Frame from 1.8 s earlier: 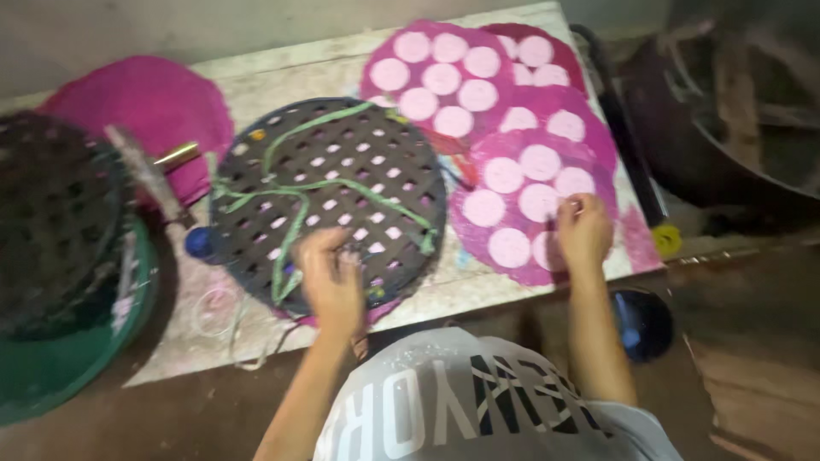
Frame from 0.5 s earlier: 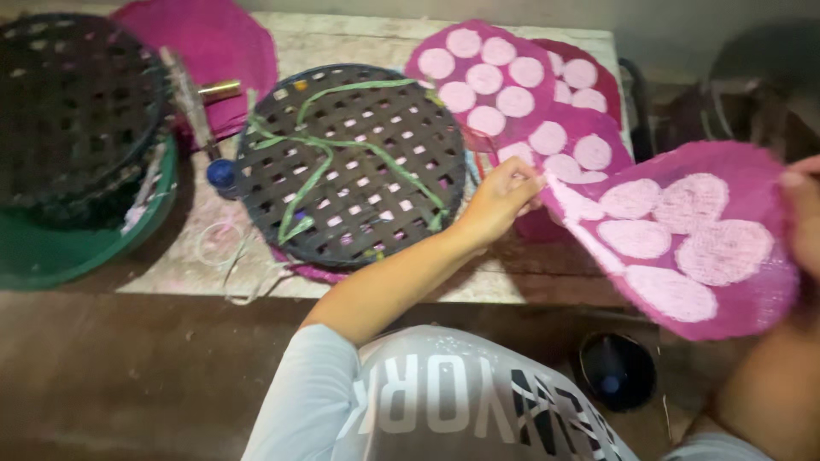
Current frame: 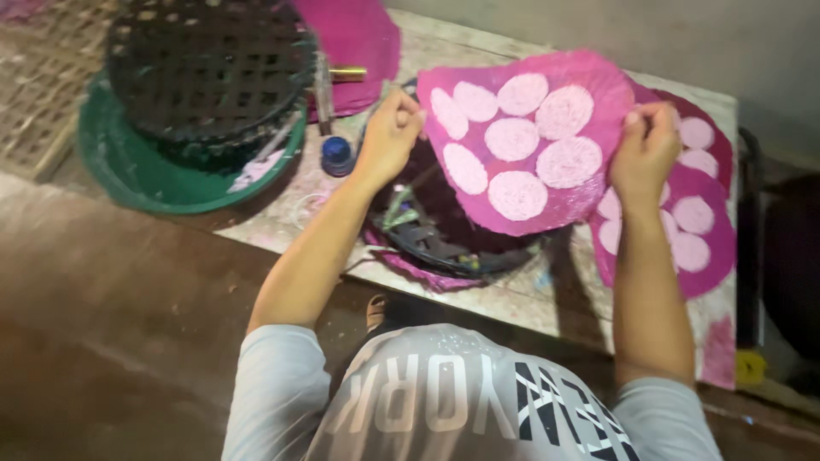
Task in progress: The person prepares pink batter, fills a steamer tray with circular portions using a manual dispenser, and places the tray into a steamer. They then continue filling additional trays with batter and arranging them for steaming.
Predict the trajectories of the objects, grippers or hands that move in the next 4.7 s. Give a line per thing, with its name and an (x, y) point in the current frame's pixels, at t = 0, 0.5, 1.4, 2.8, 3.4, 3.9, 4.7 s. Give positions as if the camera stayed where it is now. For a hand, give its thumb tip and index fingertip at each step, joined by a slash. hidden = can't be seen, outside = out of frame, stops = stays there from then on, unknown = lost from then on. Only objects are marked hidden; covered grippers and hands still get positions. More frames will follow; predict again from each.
pink cloth with eight batter rounds: (523, 141) (467, 155) stops
blue plastic spacer cup: (337, 152) (338, 151) (358, 162) (419, 58) (413, 54) stops
purple plastic spacer cup: hidden hidden hidden hidden hidden (421, 168) (551, 182)
violet plastic spacer cup: hidden hidden (305, 143) (330, 148) (331, 145) (331, 144) (325, 148)
left hand: (424, 119)/(418, 120) (348, 183)/(316, 150) (360, 182)/(330, 133) (343, 161)/(317, 121) (343, 153)/(320, 121) (339, 155)/(322, 120) (200, 148)/(131, 128)
right hand: (638, 125)/(638, 126) (581, 176)/(589, 168) (407, 177)/(412, 135) (391, 98)/(404, 64) (400, 148)/(402, 122) (412, 164)/(414, 143) (556, 172)/(557, 165)

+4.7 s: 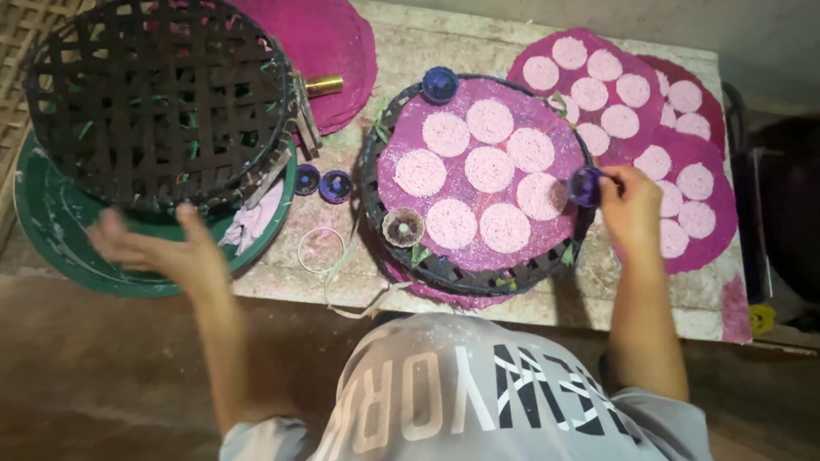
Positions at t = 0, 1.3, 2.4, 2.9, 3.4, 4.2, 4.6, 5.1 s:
pink cloth with seven batter rounds: (673, 201) (673, 201) (673, 201) (691, 194) (711, 200) (751, 213) outside (489, 143)
dark woven tray with black rim: (158, 102) (500, 127) (453, 197) stops
purple plastic spacer cup: (586, 187) (577, 205) stops
left hand: (197, 215)/(114, 213) (338, 185)/(320, 149) (697, 212)/(704, 183) (651, 191)/(625, 180) (643, 206)/(632, 183) (695, 190)/(697, 167) (709, 113)/(718, 85) (412, 163)/(407, 122)
right hand: (596, 180)/(596, 172) (682, 164)/(657, 129) (752, 215)/(778, 212) (779, 210)/(797, 215) (791, 231)/outside outside unknown

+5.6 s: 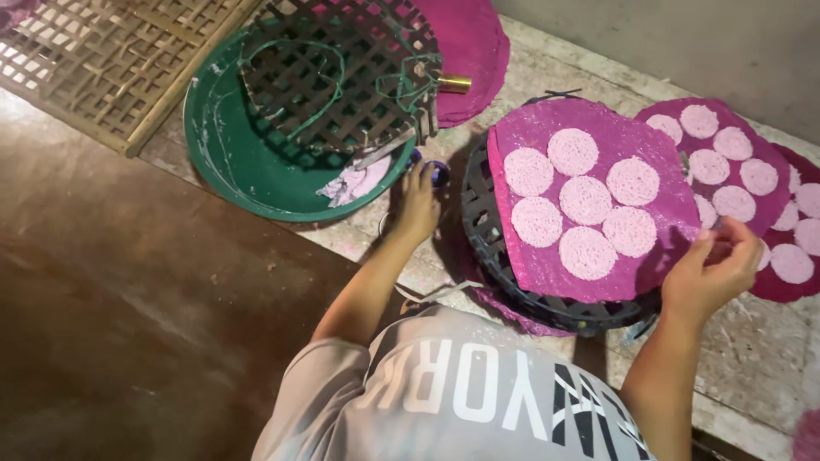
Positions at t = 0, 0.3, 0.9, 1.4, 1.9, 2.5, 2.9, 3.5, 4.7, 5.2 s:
pink cloth with nine batter rounds: (709, 166) (709, 166) (709, 166) (709, 166) (709, 166) (709, 166) (709, 166) (709, 166) (718, 179) outside
woven tray with thin green string: (340, 74) (340, 74) (340, 74) (340, 74) (340, 74) (402, 38) (593, 163) (562, 215) stops
dark blue plastic spacer cup: (413, 160) (420, 174) (493, 199) (521, 120) (523, 135) stops
violet plastic spacer cup: (436, 174) (433, 181) (521, 257) (549, 278) (673, 224) (675, 228) (667, 217) stops
left hand: (436, 198)/(432, 160) (433, 200)/(432, 161) (497, 289)/(519, 212) (516, 146)/(544, 116) (312, 115)/(275, 90) (346, 116)/(333, 88) (503, 176)/(496, 138) (511, 143)/(491, 97) (673, 143)/(665, 126) unknown
right hand: (704, 244)/(719, 231) (665, 236)/(674, 225) (526, 244)/(518, 229) (565, 261)/(563, 258) (710, 228)/(714, 220) (698, 210)/(717, 187) (690, 258)/(730, 234) (771, 278)/(796, 263) outside outside

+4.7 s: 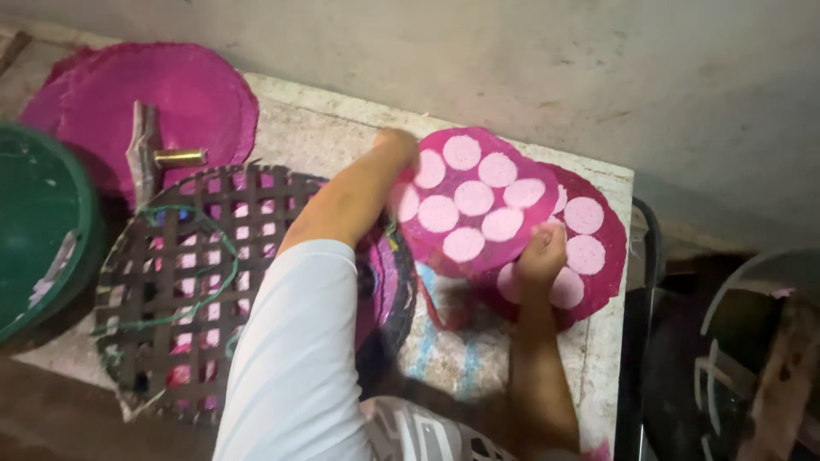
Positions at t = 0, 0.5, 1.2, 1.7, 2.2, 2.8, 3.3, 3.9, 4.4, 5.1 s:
pink cloth with nine batter rounds: (473, 199) (568, 133) (287, 217) (326, 226) (326, 226) (326, 226) (326, 226) (326, 226) (326, 226) (388, 270)
dark woven tray with pale green ties: hidden hidden (286, 372) (286, 372) (286, 372) (286, 372) (286, 372) (286, 372) (286, 372) (340, 434)
woven tray with thin green string: (231, 292) (231, 292) (231, 292) (231, 292) (231, 292) (231, 292) (231, 292) (231, 292) (231, 292) (356, 390)
purple plastic spacer cup: (364, 335) (364, 335) (364, 335) (364, 335) (364, 335) (364, 335) (364, 335) (364, 335) (364, 335) outside
white lifting strap: (117, 401) (117, 401) (117, 401) (133, 373) (115, 359) (55, 288) (47, 272) (87, 262) (79, 288) (102, 386)
red lifting string: (438, 307) (438, 307) (438, 307) (438, 307) (424, 263) (438, 243) (430, 250) (407, 183) (418, 174) (739, 225)
right hand: (544, 229)/(540, 228) (718, 152)/(719, 142) (326, 220)/(328, 222) (409, 289)/(415, 301) (450, 271)/(445, 265) (488, 198)/(507, 192) (437, 230)/(433, 239) (430, 168)/(420, 158) (431, 160)/(413, 142) (764, 223)/(750, 185)

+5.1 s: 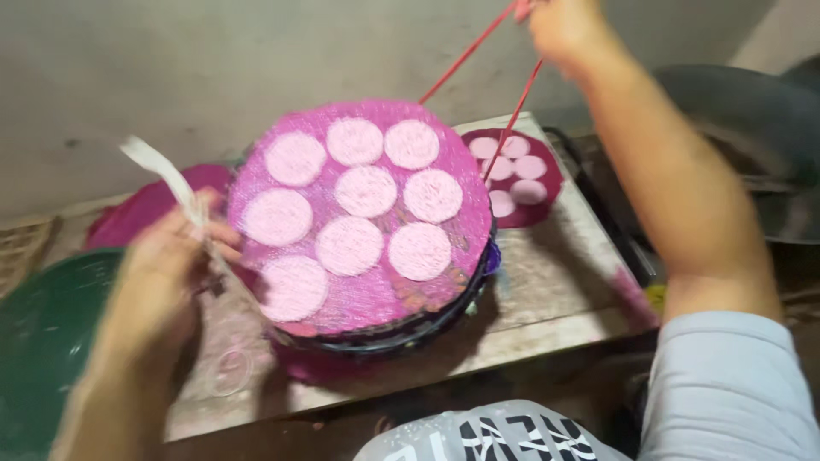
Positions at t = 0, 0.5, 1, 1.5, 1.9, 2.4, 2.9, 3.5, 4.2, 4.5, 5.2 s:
pink cloth with nine batter rounds: (361, 207) (673, 97) (807, 79) (771, 81) outside outside outside hidden hidden hidden hidden
dark woven tray with pale green ties: (384, 342) (656, 280) (727, 219) (676, 208) (649, 215) (649, 215) (649, 215) hidden hidden hidden hidden
woven tray with thin green string: (359, 224) (680, 120) (816, 91) (778, 88) outside outside outside hidden hidden hidden hidden
purple plastic spacer cup: (491, 259) outside outside outside outside outside outside hidden hidden hidden hidden
white lifting strap: (199, 218) (539, 67) outside (631, 28) (572, 92) (572, 92) (572, 92) (572, 92) (572, 92) (572, 92) hidden
red lifting string: (519, 26) (783, 2) outside outside outside outside outside hidden hidden hidden hidden
large metal steamer lid: hidden outside outside outside outside outside outside outside (818, 93) (795, 101) hidden
plain pink round cloth: hidden (329, 237) (329, 237) (329, 237) (329, 237) (329, 237) (329, 237) (329, 237) (329, 237) (329, 237) (354, 231)
left hand: (191, 232)/(211, 207) outside outside/(715, 2) (628, 17)/(622, 40) (483, 97)/(474, 91) (478, 173)/(468, 168) (642, 124)/(633, 100) (774, 162)/(768, 119) (731, 164)/(728, 123) (656, 205)/(653, 168) (280, 343)/(259, 338)

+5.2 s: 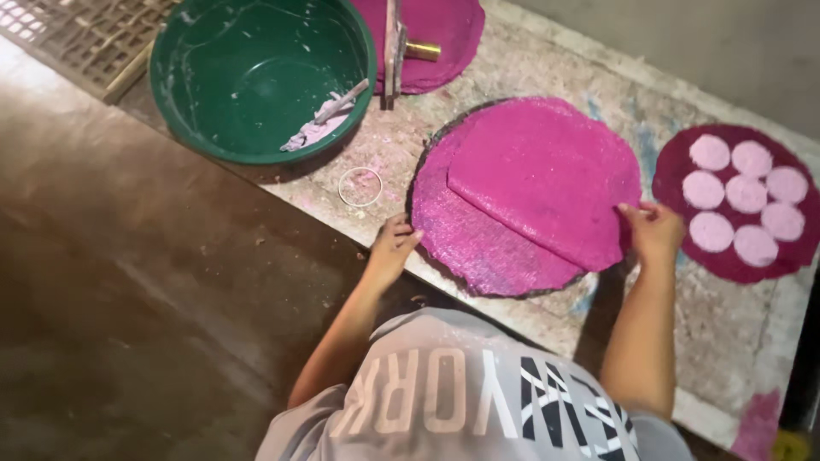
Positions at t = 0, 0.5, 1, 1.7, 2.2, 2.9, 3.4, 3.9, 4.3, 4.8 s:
plain pink round cloth: (541, 182) (626, 167) (513, 200) stops
thin white ring mold: (360, 187) (360, 187) (360, 187) (368, 186) (440, 172) (449, 183) stops
wooden batter press with brass nozzle: (396, 49) (396, 49) (396, 49) (423, 61) (490, 31) (377, 258) (233, 181) (204, 111) (200, 123) (199, 122)
batter-coated spatula: (341, 102) (341, 102) (341, 102) (341, 102) (341, 102) (341, 102) (341, 102) (323, 92) (339, 128) (305, 148)
left hand: (421, 235)/(405, 215) (430, 209)/(422, 201) (417, 196)/(421, 185) (356, 196)/(356, 189) (404, 164)/(419, 157) (358, 221)/(391, 214) (200, 201)/(225, 193) (194, 118)/(192, 105) (200, 122)/(200, 115) (198, 117)/(199, 111)
right hand: (628, 205)/(653, 201) (719, 159)/(747, 151) (593, 216)/(612, 199) (416, 94)/(435, 69) (478, 68)/(491, 59) (408, 225)/(420, 199) (331, 122)/(321, 109) (332, 102)/(323, 90) (359, 101)/(357, 106) (324, 144)/(322, 139)

